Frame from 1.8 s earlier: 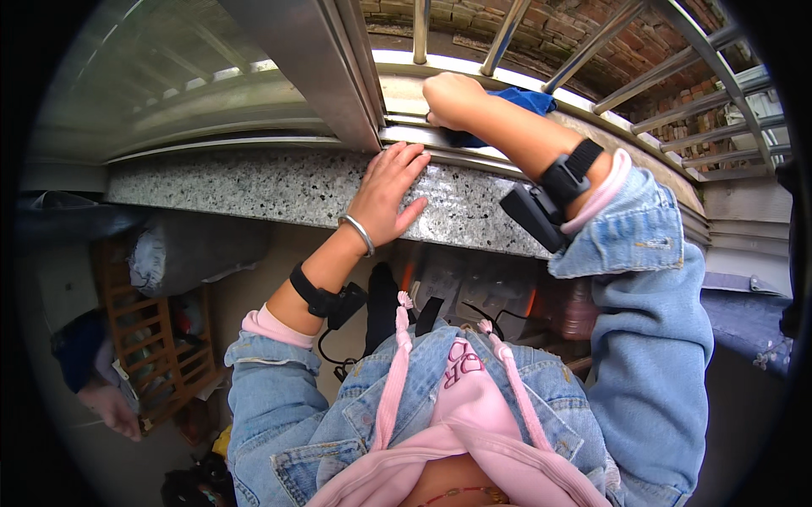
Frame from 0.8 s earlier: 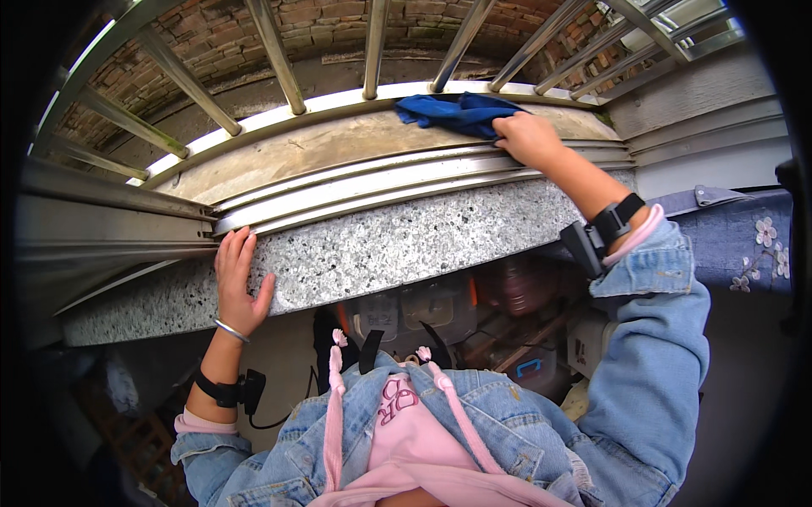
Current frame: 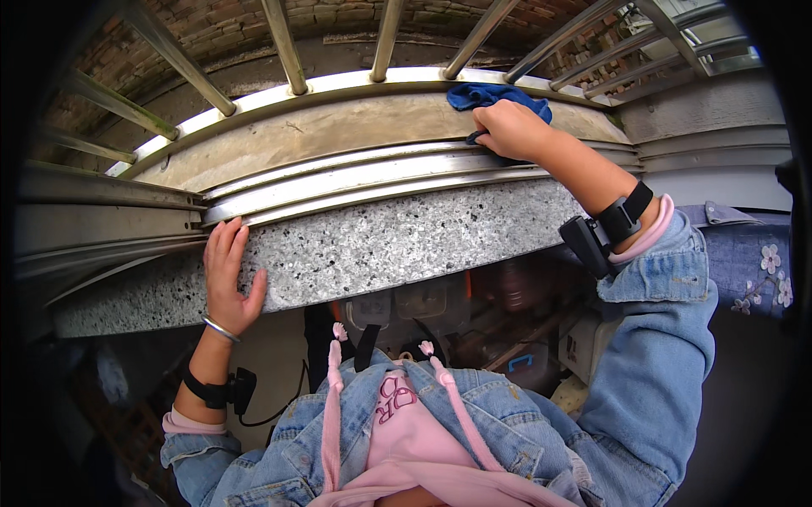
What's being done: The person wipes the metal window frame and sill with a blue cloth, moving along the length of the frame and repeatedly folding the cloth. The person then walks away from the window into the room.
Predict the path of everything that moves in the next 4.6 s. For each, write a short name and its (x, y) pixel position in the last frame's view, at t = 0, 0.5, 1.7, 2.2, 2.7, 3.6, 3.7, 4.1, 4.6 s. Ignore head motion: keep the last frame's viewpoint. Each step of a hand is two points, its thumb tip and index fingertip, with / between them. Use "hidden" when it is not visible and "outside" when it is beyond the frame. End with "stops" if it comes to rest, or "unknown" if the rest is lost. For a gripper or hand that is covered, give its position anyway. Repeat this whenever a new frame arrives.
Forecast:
blue cloth: (497, 98) (496, 102) (553, 112) stops
right hand: (483, 138)/(487, 130) (442, 141)/(446, 134) (579, 148)/(580, 139) (584, 130)/(582, 126) (573, 138)/(572, 136) (592, 144)/(583, 141) (591, 146)/(583, 141) (592, 148)/(580, 141) (562, 148)/(554, 140)

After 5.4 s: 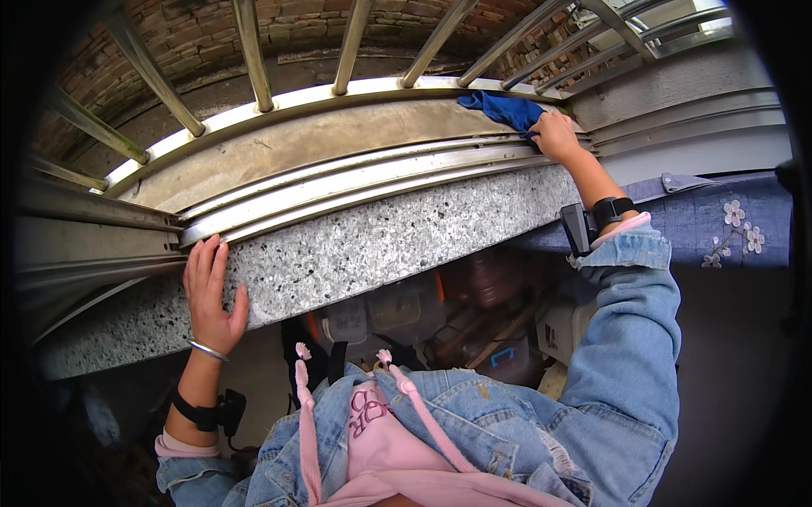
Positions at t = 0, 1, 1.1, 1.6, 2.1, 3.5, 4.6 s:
left hand: (235, 287)/(223, 244) (232, 285)/(222, 244) (232, 286)/(221, 243) (413, 123)/(429, 120) (457, 128)/(457, 130) (462, 148)/(480, 147) (466, 40)/(456, 54)
right hand: (534, 139)/(534, 133) (508, 134)/(510, 129) (521, 134)/(523, 128) (515, 121)/(514, 122) (514, 121)/(513, 129) stops

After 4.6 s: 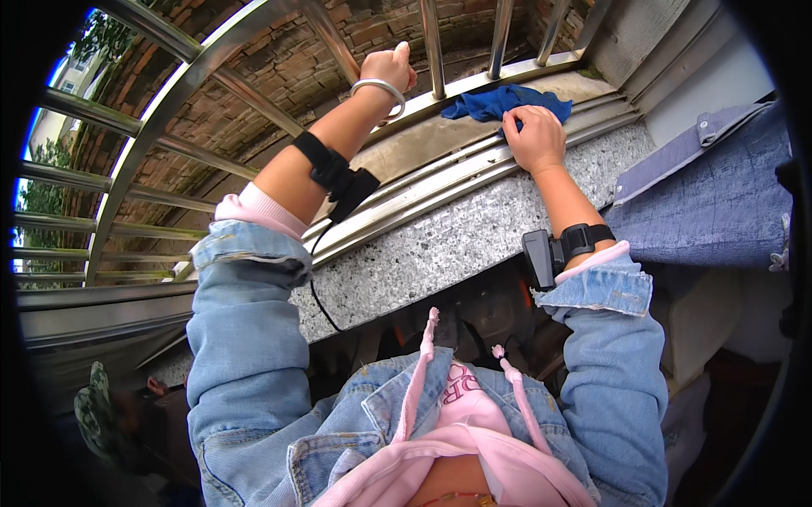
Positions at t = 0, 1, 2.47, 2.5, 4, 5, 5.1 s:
blue cloth: (504, 103) (551, 64) (377, 182) (370, 184) (379, 145) (336, 72) (346, 84)
left hand: (414, 54)/(412, 72) (278, 281)/(276, 277) (283, 253)/(261, 227) (283, 252)/(261, 227) (279, 242)/(263, 224) (288, 240)/(273, 222) (287, 240)/(273, 223)
right hand: (507, 114)/(513, 122) (585, 41)/(582, 30) (390, 231)/(356, 220) (379, 234)/(345, 226) (363, 100)/(368, 89) (313, 22)/(330, 13) (314, 11)/(329, 7)

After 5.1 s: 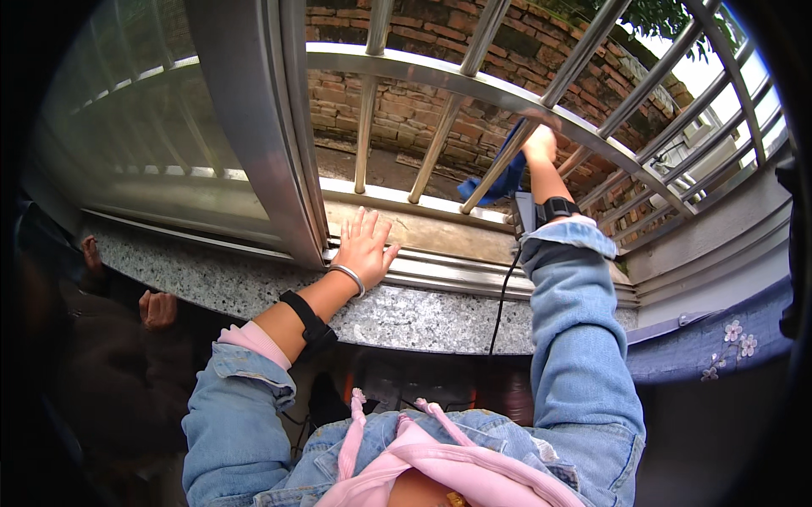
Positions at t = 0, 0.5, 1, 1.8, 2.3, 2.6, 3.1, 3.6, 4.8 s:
blue cloth: (499, 175) (490, 150) (512, 178) (511, 196) (453, 238) (445, 245) (477, 219) (481, 224) (438, 245)
left hand: (395, 246)/(386, 222) (398, 246)/(386, 221) (396, 239)/(396, 221) (496, 171)/(489, 165) (431, 187)/(418, 195) (410, 223)/(402, 219) (430, 193)/(425, 186) (423, 169)/(427, 161) (363, 240)/(373, 229)
right hand: (530, 116)/(532, 120) (528, 119)/(532, 129) (570, 139)/(562, 136) (561, 170)/(553, 173) (510, 207)/(508, 223) (488, 262)/(491, 256) (565, 191)/(560, 192) (555, 211)/(558, 200) (499, 256)/(495, 250)

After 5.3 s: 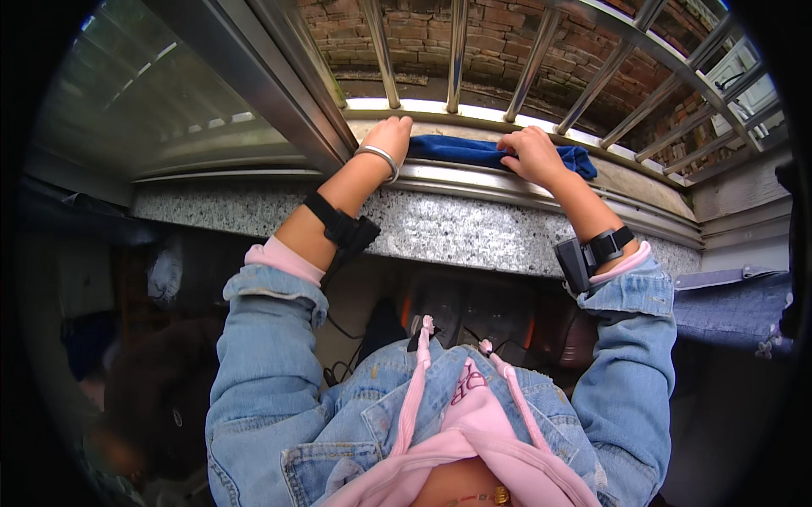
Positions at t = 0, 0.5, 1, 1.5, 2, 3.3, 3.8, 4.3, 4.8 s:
blue cloth: (482, 153) (455, 151) (445, 151) (507, 156) (516, 158) (541, 158) (558, 156) (573, 140) (614, 159)
left hand: (400, 133)/(401, 132) (407, 171)/(425, 159) (406, 159)/(419, 154) (417, 167)/(433, 157) (427, 172)/(436, 160) (415, 155)/(407, 143) (476, 165)/(469, 148) (578, 182)/(568, 167) (649, 204)/(642, 188)
right hand: (505, 160)/(504, 151) (461, 163)/(464, 159) (460, 154)/(451, 153) (443, 169)/(446, 167) (458, 164)/(459, 164) (426, 147)/(427, 150) (486, 157)/(486, 157) (590, 181)/(588, 182) (653, 203)/(654, 202)

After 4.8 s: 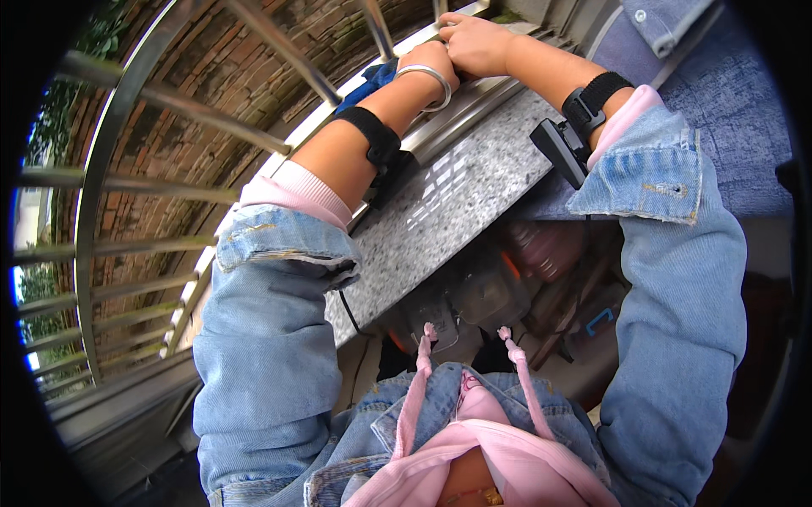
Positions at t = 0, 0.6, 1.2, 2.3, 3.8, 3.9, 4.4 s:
blue cloth: (372, 84) (446, 32) (454, 28) (377, 95) (173, 284) (200, 286) (247, 287)
left hand: (462, 73)/(440, 66) (511, 47)/(503, 34) (473, 69)/(465, 55) (307, 203)/(305, 197) (97, 303)/(103, 292) (141, 310)/(136, 301) (226, 303)/(214, 291)
right hand: (463, 69)/(465, 65) (521, 31)/(523, 29) (476, 59)/(476, 62) (317, 180)/(320, 177) (182, 198)/(178, 198) (198, 215)/(191, 209) (261, 256)/(250, 252)

